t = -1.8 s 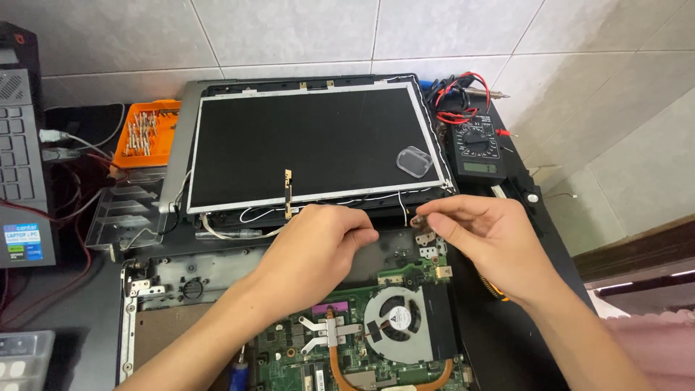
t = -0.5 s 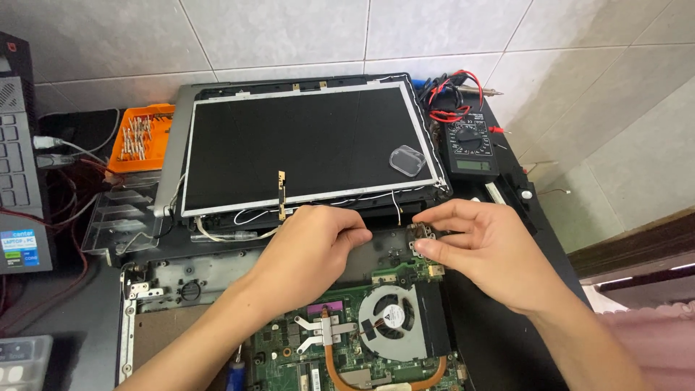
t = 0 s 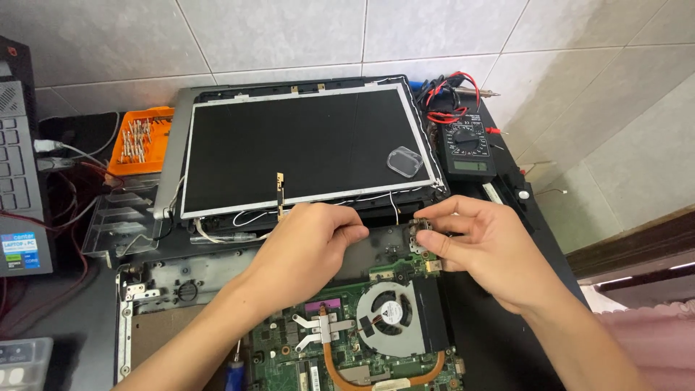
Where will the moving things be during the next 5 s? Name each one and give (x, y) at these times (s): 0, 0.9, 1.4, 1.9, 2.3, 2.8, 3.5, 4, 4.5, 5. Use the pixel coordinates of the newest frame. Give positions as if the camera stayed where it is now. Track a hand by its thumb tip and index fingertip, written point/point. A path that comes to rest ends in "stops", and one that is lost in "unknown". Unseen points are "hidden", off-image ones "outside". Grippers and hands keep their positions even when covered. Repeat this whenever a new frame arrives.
left hand: (359, 228)/(356, 250) (359, 224)/(338, 250) (365, 224)/(336, 257) (365, 226)/(339, 258) (364, 227)/(340, 258) (363, 225)/(335, 256) (367, 224)/(338, 255) (368, 226)/(341, 257) (366, 228)/(356, 262) (364, 226)/(356, 261)
right hand: (420, 236)/(414, 222) (420, 228)/(411, 220) (419, 227)/(406, 220) (419, 228)/(404, 222) (421, 229)/(406, 224) (429, 225)/(405, 219) (422, 223)/(407, 222) (418, 236)/(407, 225) (426, 243)/(417, 224) (419, 241)/(411, 221)

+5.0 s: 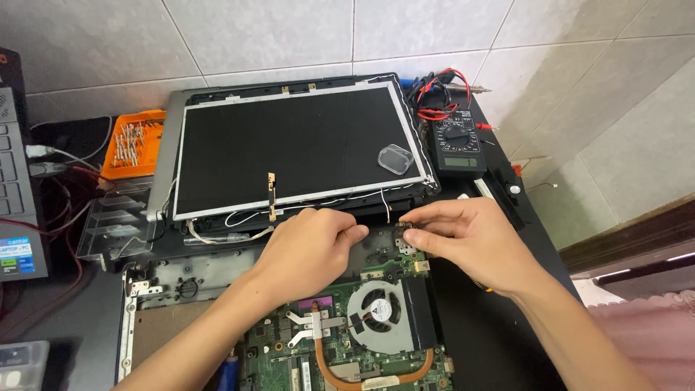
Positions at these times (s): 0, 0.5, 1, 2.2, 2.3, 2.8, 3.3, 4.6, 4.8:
open laptop base with motherboard: (287, 330) (287, 331) (288, 333) (284, 358) (286, 359) (284, 360) stops
metal hinge with long thin bracket: (405, 232) (408, 232) (408, 233) (421, 229) (419, 237) (413, 241) (408, 247) hidden hidden
left hand: (356, 225)/(349, 259) (357, 225)/(350, 259) (356, 226)/(344, 261) (352, 252)/(342, 281) (352, 254)/(342, 282) (339, 263)/(346, 263) (325, 290)/(321, 232) (276, 310)/(290, 294) (258, 308)/(271, 294)
right hand: (411, 238)/(403, 218) (415, 239)/(408, 217) (414, 237)/(408, 215) (429, 227)/(425, 212) (423, 236)/(419, 219) (423, 234)/(416, 218) (410, 240)/(406, 227) (402, 268)/(384, 286) (381, 273)/(381, 289)

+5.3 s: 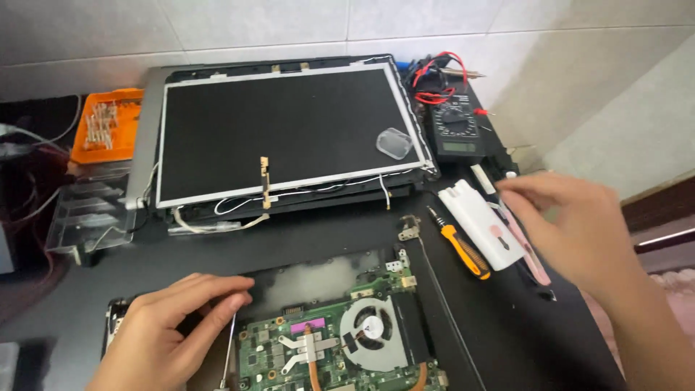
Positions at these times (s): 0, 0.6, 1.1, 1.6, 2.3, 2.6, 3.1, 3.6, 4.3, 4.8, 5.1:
orange and black screwdriver: (460, 245) (451, 248) (421, 253) (428, 254) (426, 241) (427, 234) (448, 222) (453, 223) (418, 248) (422, 245) (427, 243)
left hand: (238, 303)/(253, 287) (285, 303)/(298, 289) (338, 285)/(346, 270) (335, 287)/(348, 272) (362, 262)/(368, 247) (365, 251)/(370, 259) (349, 151)/(360, 158) (345, 153)/(356, 145) (344, 270)/(354, 266) (360, 276)/(370, 262) (371, 264)/(376, 262)
right hand: (509, 198)/(501, 195) (464, 264)/(455, 236) (425, 265)/(406, 245) (432, 265)/(419, 246) (431, 249)/(421, 231) (432, 242)/(422, 225) (451, 231)/(445, 214) (458, 229)/(451, 211) (421, 252)/(412, 240) (425, 250)/(418, 242) (430, 247)/(422, 239)

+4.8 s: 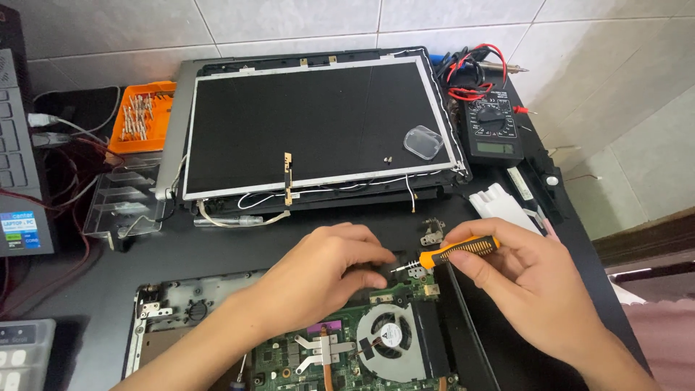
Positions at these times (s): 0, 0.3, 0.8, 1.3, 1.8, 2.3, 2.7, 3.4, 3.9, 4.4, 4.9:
orange and black screwdriver: (451, 252) (456, 250) (474, 235) (471, 237) (453, 256) (461, 250) (471, 242) (484, 230) (406, 247) (218, 290) (219, 272)
left hand: (383, 280)/(394, 266) (395, 268)/(401, 266) (372, 165)/(380, 169) (366, 156)/(378, 156) (376, 254)/(382, 254) (396, 275)/(402, 269) (401, 256)/(403, 261) (372, 160)/(374, 146) (184, 266)/(196, 262) (135, 277)/(143, 272) (137, 271)/(152, 271)
right hand: (454, 257)/(447, 249) (460, 255)/(451, 245) (477, 241)/(473, 222) (477, 244)/(469, 224) (454, 258)/(446, 245) (465, 253)/(457, 241) (476, 246)/(468, 230) (492, 232)/(485, 217) (407, 254)/(396, 230) (222, 302)/(208, 278) (222, 284)/(209, 262)

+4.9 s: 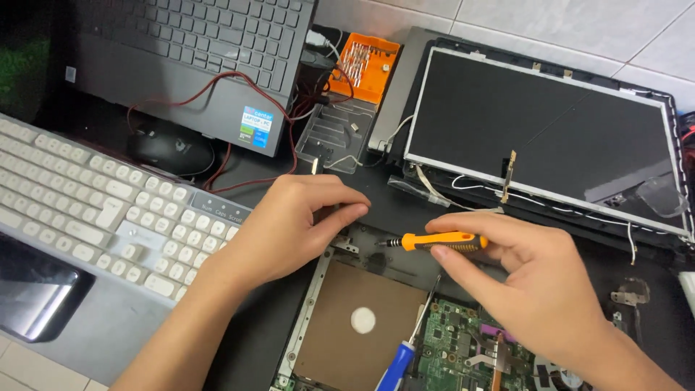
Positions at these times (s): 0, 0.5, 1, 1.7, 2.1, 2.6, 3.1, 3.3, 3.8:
orange and black screwdriver: (437, 241) (481, 233) (554, 216) (440, 251) (442, 249) (475, 245) (543, 229) (544, 227) (409, 248)
left hand: (363, 210)/(366, 214) (414, 233)/(418, 245) (422, 151)/(427, 154) (366, 204)/(380, 196) (365, 251)/(377, 232) (401, 250)/(401, 256) (421, 158)/(424, 158) (420, 159)/(428, 151) (371, 187)/(375, 180)
right hand: (438, 253)/(428, 228) (486, 246)/(477, 218) (560, 228)/(553, 202) (441, 259)/(427, 237) (443, 257)/(429, 235) (478, 258)/(466, 232) (551, 244)/(539, 212) (553, 240)/(542, 208) (411, 257)/(401, 232)

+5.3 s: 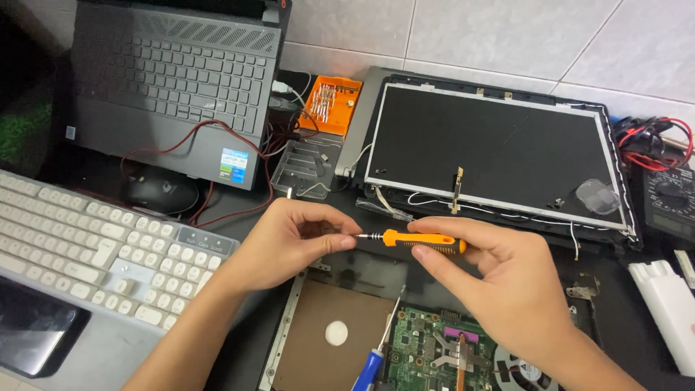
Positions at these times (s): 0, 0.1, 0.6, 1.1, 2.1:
orange and black screwdriver: (417, 240) (429, 237) (496, 242) (519, 244) outside
left hand: (355, 242)/(360, 236) (354, 233)/(355, 226) (375, 159)/(382, 162) (361, 162)/(391, 150) (375, 377)/(378, 335)
right hand: (421, 252)/(411, 231) (432, 250)/(426, 229) (502, 257)/(494, 231) (525, 257)/(521, 228) outside/(685, 390)

